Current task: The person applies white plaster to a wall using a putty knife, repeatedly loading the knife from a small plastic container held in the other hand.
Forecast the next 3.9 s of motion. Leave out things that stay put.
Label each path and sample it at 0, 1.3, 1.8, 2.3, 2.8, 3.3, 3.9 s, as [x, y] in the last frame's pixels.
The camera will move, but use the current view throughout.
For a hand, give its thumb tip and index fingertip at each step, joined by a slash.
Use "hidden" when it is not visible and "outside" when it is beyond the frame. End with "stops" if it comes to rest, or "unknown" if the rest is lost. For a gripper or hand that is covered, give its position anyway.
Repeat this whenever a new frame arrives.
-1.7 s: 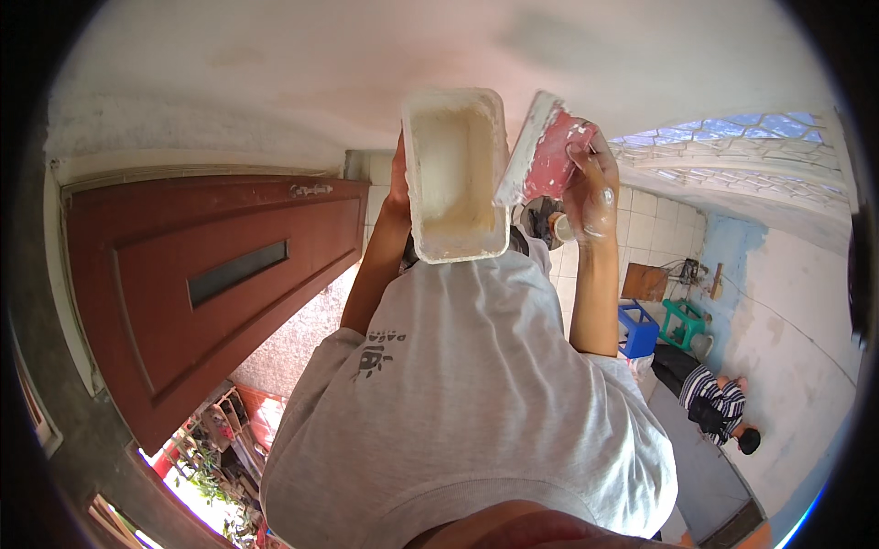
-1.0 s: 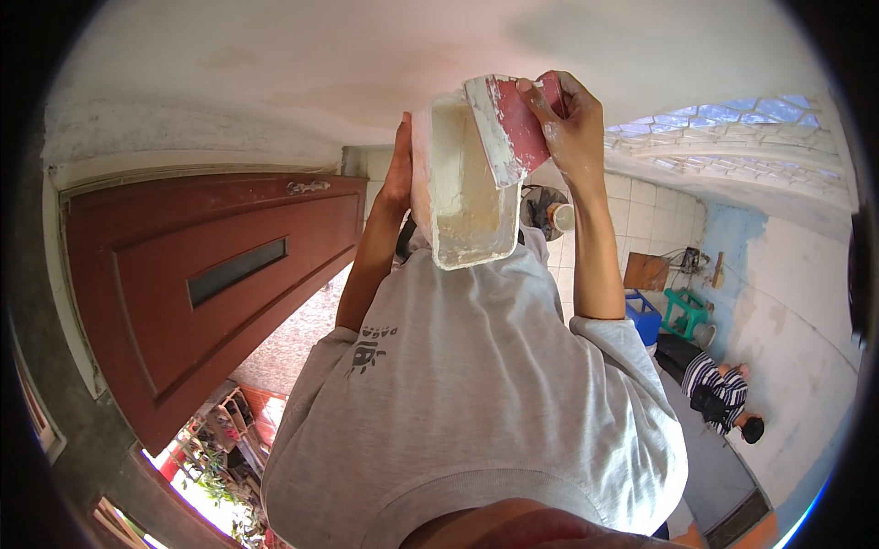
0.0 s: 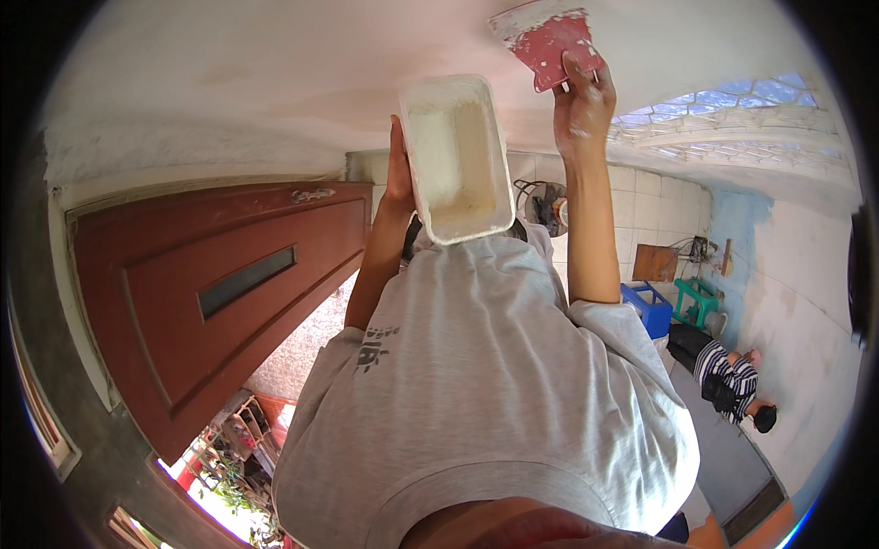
white plastic plaster container: [456, 159] [471, 156] [470, 151] [446, 140] [454, 141] [460, 139] [464, 142]
red putty knife: [548, 41] [520, 97] [508, 100] [485, 136] [449, 130] [459, 131] [494, 140]
left hand: [393, 122]/[447, 116] [394, 121]/[445, 107] [410, 121]/[451, 106] [367, 133]/[411, 103] [371, 139]/[415, 104] [376, 137]/[419, 104] [385, 137]/[430, 105]
right hand: [575, 56]/[578, 49] [528, 109]/[555, 89] [519, 112]/[545, 92] [498, 143]/[501, 120] [463, 151]/[451, 117] [475, 150]/[468, 125] [504, 143]/[509, 136]

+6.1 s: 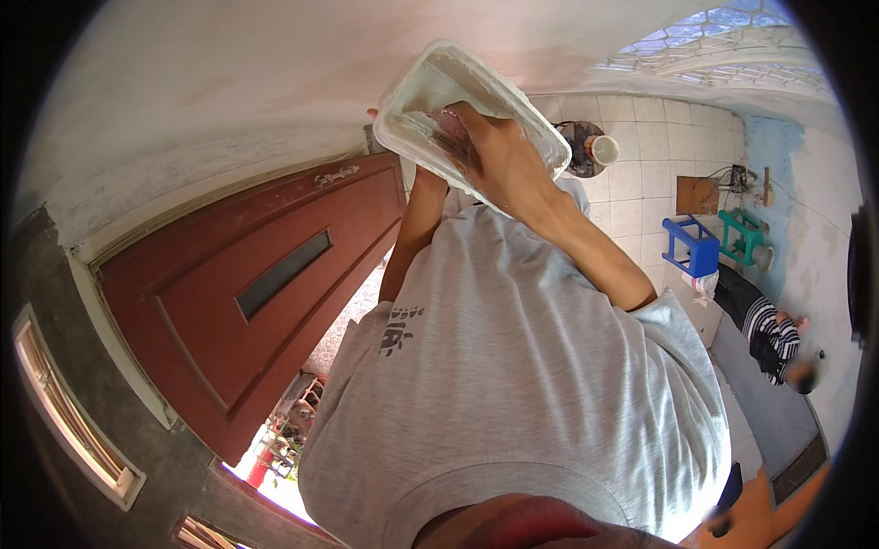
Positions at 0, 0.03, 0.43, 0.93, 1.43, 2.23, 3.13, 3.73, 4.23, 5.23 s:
white plastic plaster container: [464, 125] [464, 125] [466, 134] [467, 137] [451, 127] [458, 137] [452, 85] [474, 90] [494, 94] [495, 99]
red putty knife: [444, 130] [444, 130] [458, 134] [450, 127] [467, 125] [447, 132] hidden hidden hidden hidden
left hand: [397, 131]/[452, 116] [398, 136]/[453, 122] [399, 161]/[456, 153] [402, 161]/[459, 153] [382, 125]/[434, 98] [375, 118]/[429, 94] [412, 87]/[450, 69] unknown
right hand: [458, 149]/[454, 113] [460, 149]/[457, 112] [484, 149]/[465, 113] [465, 142]/[466, 104] [479, 133]/[471, 101] [460, 135]/[454, 109] unknown

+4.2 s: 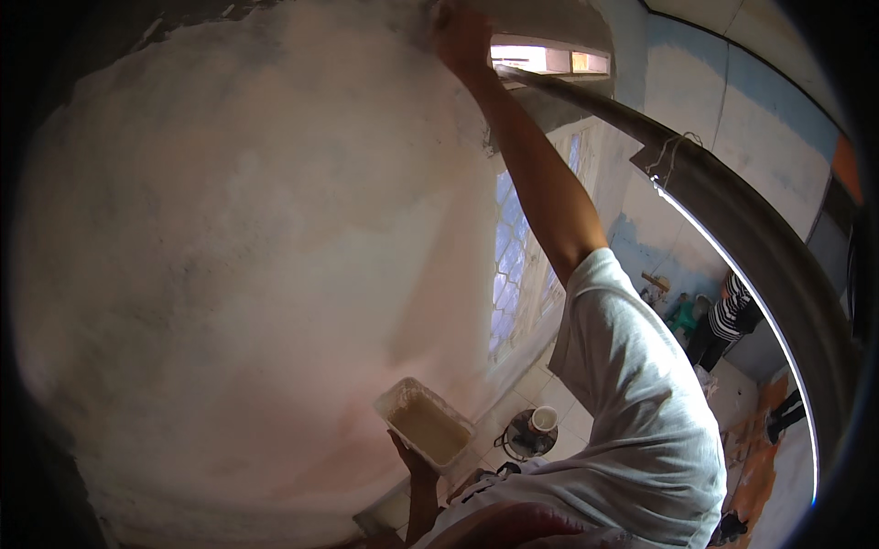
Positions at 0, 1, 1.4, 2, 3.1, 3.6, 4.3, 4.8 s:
red putty knife: [442, 16] [475, 49] [368, 140] [448, 100] [466, 26] [473, 10] [372, 24] [390, 27]
right hand: [439, 15]/[444, 1] [466, 54]/[462, 39] [376, 142]/[359, 124] [446, 103]/[443, 80] [460, 21]/[468, 14] [476, 10]/[485, 1] [376, 32]/[375, 20] [396, 39]/[395, 26]

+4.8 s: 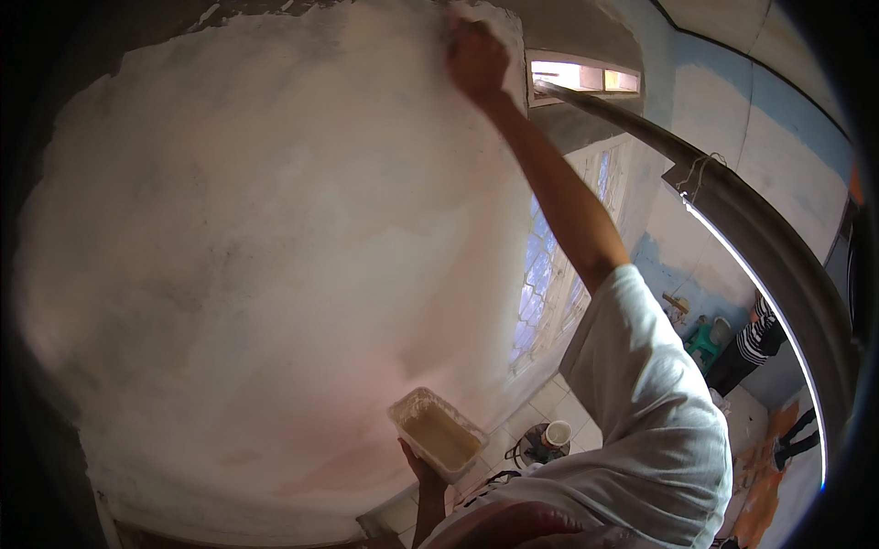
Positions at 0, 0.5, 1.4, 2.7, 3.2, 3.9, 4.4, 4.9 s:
white plastic plaster container: [438, 434] [441, 432] [432, 432] [429, 434] [436, 434] [444, 430] [452, 420] [441, 427]
red putty knife: [452, 27] [509, 34] [374, 127] [370, 97] [429, 136] [528, 43] [470, 74] [317, 241]
left hand: [400, 440]/[419, 420] [402, 440]/[423, 419] [392, 441]/[413, 422] [391, 442]/[412, 423] [397, 440]/[419, 421] [404, 437]/[426, 418] [410, 426]/[432, 406] [400, 436]/[423, 415]
right hand: [457, 40]/[457, 27] [512, 42]/[514, 31] [394, 130]/[377, 113] [391, 105]/[375, 82] [447, 135]/[437, 111] [529, 44]/[532, 32] [470, 77]/[465, 61] [347, 254]/[326, 232]

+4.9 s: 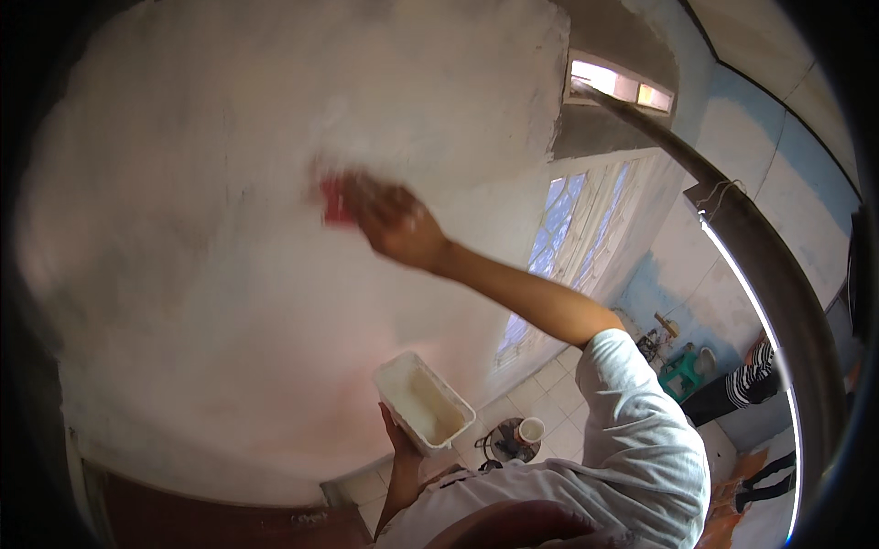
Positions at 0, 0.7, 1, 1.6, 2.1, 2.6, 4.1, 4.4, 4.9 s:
white plastic plaster container: [423, 402] [394, 417] [390, 426] [403, 411] [413, 414] [420, 419] [415, 413] [428, 411] [416, 402]
red putty knife: [336, 195] [448, 362] [446, 389] [406, 409] [405, 416] [401, 424] [454, 376] [493, 320] [555, 142]
left hand: [381, 406]/[406, 387] [340, 418]/[361, 389] [341, 429]/[363, 398] [348, 434]/[365, 399] [356, 430]/[372, 398] [357, 442]/[387, 423] [370, 418]/[388, 395] [383, 415]/[407, 397] [377, 409]/[401, 387]
right hand: [364, 212]/[347, 187] [469, 353]/[461, 352] [465, 382]/[459, 382] [415, 411]/[396, 401] [409, 421]/[395, 412] [409, 430]/[404, 426] [473, 367]/[463, 369] [510, 323]/[501, 317] [552, 155]/[562, 140]

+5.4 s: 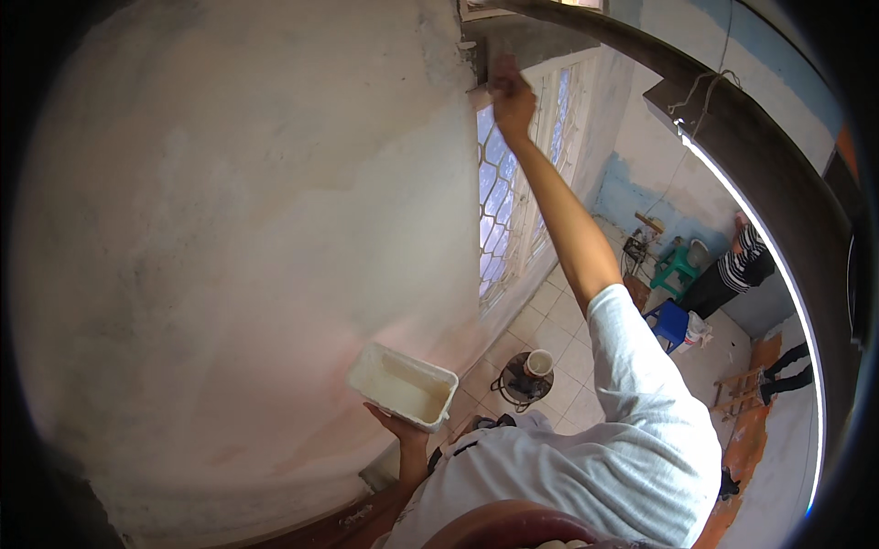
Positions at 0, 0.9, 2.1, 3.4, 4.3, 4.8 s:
white plastic plaster container: [402, 387] [409, 389] [406, 386] [375, 417] [384, 412] [389, 407]
red putty knife: [499, 73] [475, 104] [510, 56] [384, 330] [378, 399] [364, 396]
left hand: [366, 406]/[385, 376] [372, 406]/[391, 378] [366, 406]/[386, 377] [337, 447]/[338, 409] [352, 458]/[354, 418] [350, 446]/[354, 410]
right hand: [498, 84]/[501, 62] [487, 119]/[476, 109] [503, 58]/[501, 56] [402, 312]/[395, 315] [392, 399]/[382, 400] [389, 399]/[371, 398]

